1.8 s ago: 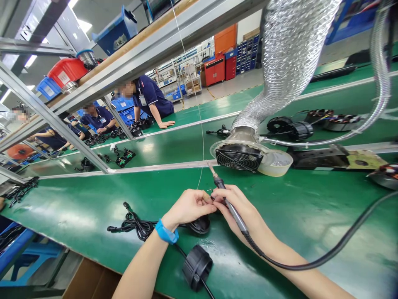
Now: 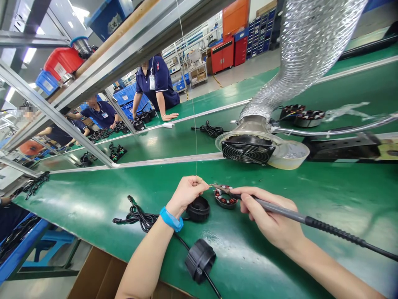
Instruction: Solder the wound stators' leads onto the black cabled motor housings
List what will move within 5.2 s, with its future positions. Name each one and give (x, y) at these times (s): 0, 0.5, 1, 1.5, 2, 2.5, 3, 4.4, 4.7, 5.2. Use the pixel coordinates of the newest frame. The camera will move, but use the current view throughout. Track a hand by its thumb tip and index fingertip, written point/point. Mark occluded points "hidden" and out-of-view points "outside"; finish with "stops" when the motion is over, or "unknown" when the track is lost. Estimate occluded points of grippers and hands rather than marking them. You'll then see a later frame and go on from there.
grey corded soldering iron: (266, 206) (272, 206) (271, 205) (242, 194) (237, 196) (235, 200) (279, 206) (280, 207) (263, 206) (234, 197)
thin solder wire strand: (195, 129) (195, 130) (195, 128) (196, 127) (206, 129) (199, 130) (197, 131) (196, 132) (196, 133) (201, 133)
left hand: (211, 187)/(207, 189) (211, 187)/(207, 189) (210, 186)/(207, 188) (213, 188)/(208, 190) (216, 191)/(213, 195) stops
right hand: (241, 193)/(231, 194) (248, 192)/(236, 193) (244, 191)/(234, 190) (225, 185)/(219, 173) (223, 189)/(214, 177) (221, 192)/(212, 181) (243, 191)/(237, 189) (251, 192)/(242, 194) (238, 192)/(231, 186) (221, 192)/(214, 178)

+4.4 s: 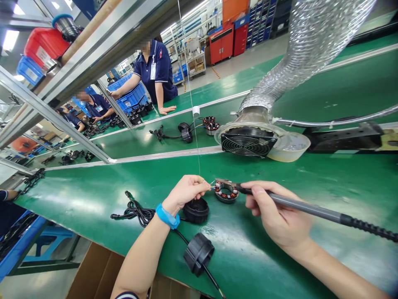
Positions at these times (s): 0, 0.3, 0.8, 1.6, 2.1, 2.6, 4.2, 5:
grey corded soldering iron: (281, 200) (264, 200) (234, 191) (235, 198) (243, 195) (244, 197) hidden (238, 196)
left hand: (214, 187)/(208, 191) (214, 187)/(207, 190) (214, 187)/(209, 190) (218, 190)/(210, 194) (218, 190)/(210, 193) (222, 191)/(211, 196) (219, 192)/(210, 196) (218, 188)/(207, 193)
right hand: (251, 186)/(242, 187) (238, 186)/(231, 180) (220, 186)/(213, 172) (220, 190)/(213, 180) (225, 188)/(222, 177) (225, 195)/(227, 178) unknown

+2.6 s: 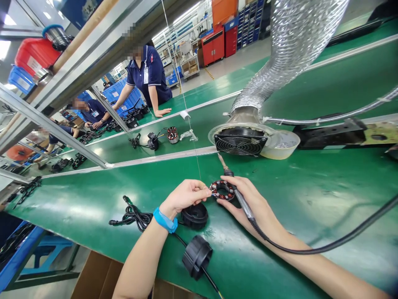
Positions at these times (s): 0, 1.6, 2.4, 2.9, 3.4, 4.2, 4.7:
grey corded soldering iron: (239, 197) hidden (233, 197) (234, 192) (234, 192) (233, 191) (236, 194)
thin solder wire strand: (191, 130) (189, 130) (193, 126) (185, 126) (185, 126) (181, 128) (187, 127)
left hand: (217, 192)/(207, 197) (215, 193)/(206, 197) (213, 190)/(204, 195) (204, 193)/(199, 195) (209, 190)/(205, 196) (204, 188)/(201, 196) (212, 188)/(200, 193)

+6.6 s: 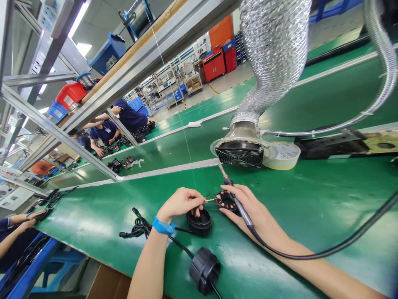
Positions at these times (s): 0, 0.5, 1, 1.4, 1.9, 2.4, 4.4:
grey corded soldering iron: (239, 204) (239, 206) (238, 206) (239, 206) (239, 207) (238, 206) (238, 220)
copper-wound stator ring: (226, 200) (226, 200) (225, 200) (225, 201) (225, 201) (224, 200) (192, 170)
black cabled motor housing: (199, 221) (198, 219) (197, 222) (196, 221) (199, 221) (197, 219) (176, 187)
thin solder wire strand: (186, 141) (195, 139) (185, 141) (188, 140) (194, 141) (190, 139) (176, 131)
left hand: (207, 200)/(204, 208) (214, 198)/(211, 200) (210, 203)/(206, 206) (212, 202)/(204, 203) (218, 198)/(215, 204) (215, 195)/(209, 200) (199, 194)/(200, 196)
right hand: (224, 205)/(221, 188) (224, 205)/(221, 189) (224, 205)/(220, 189) (225, 205)/(220, 188) (225, 205)/(220, 188) (223, 206)/(221, 187) (222, 218)/(214, 207)

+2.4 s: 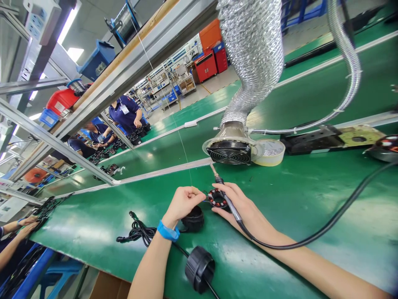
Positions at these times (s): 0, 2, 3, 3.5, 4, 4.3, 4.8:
grey corded soldering iron: (229, 203) (230, 217) (224, 207) (227, 205) stops
copper-wound stator ring: (218, 199) (186, 171) stops
black cabled motor housing: (192, 218) (171, 188) stops
copper-wound stator ring: hidden (215, 210) (210, 204) stops
thin solder wire strand: (182, 141) (168, 133) (173, 143) (168, 140) (172, 142) (178, 143) (161, 145)
left hand: (208, 194)/(203, 199) (194, 194)/(195, 196) (204, 195)/(205, 202) (203, 201)/(203, 207) (205, 216)/(206, 218) (208, 208)/(212, 216) (177, 191)/(187, 199)
right hand: (216, 205)/(213, 186) (215, 216)/(207, 205) (210, 210)/(208, 196) (212, 209)/(210, 196) stops

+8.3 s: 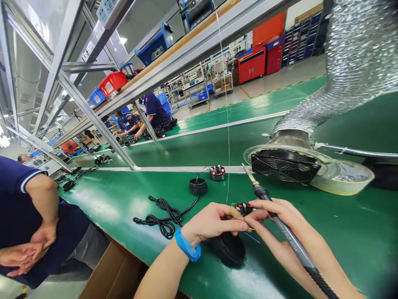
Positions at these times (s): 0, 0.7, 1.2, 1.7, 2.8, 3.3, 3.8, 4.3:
grey corded soldering iron: (283, 228) (283, 226) (309, 232) (305, 230) (314, 231) (286, 220) (261, 217) (261, 222)
black cabled motor housing: (229, 248) (221, 236) (219, 229) (219, 228) (219, 228) (220, 230) (221, 238) (220, 242)
copper-wound stator ring: (246, 211) (253, 214) (256, 216) (256, 216) (256, 216) (253, 217) (248, 216) (248, 215)
thin solder wire strand: (229, 145) (215, 146) (213, 140) (212, 141) (213, 141) (218, 141) (229, 142) (214, 143)
left hand: (255, 229)/(246, 230) (236, 212)/(231, 215) (232, 206)/(229, 209) (231, 205)/(229, 209) (232, 205)/(230, 209) (234, 206)/(232, 210) (237, 213)/(235, 218) (239, 215)/(234, 219)
right hand: (252, 215)/(248, 204) (259, 212)/(250, 200) (275, 211)/(261, 216) (271, 210)/(260, 218) (277, 211)/(264, 216) (258, 205)/(249, 199) (241, 209)/(234, 196) (245, 211)/(237, 200)

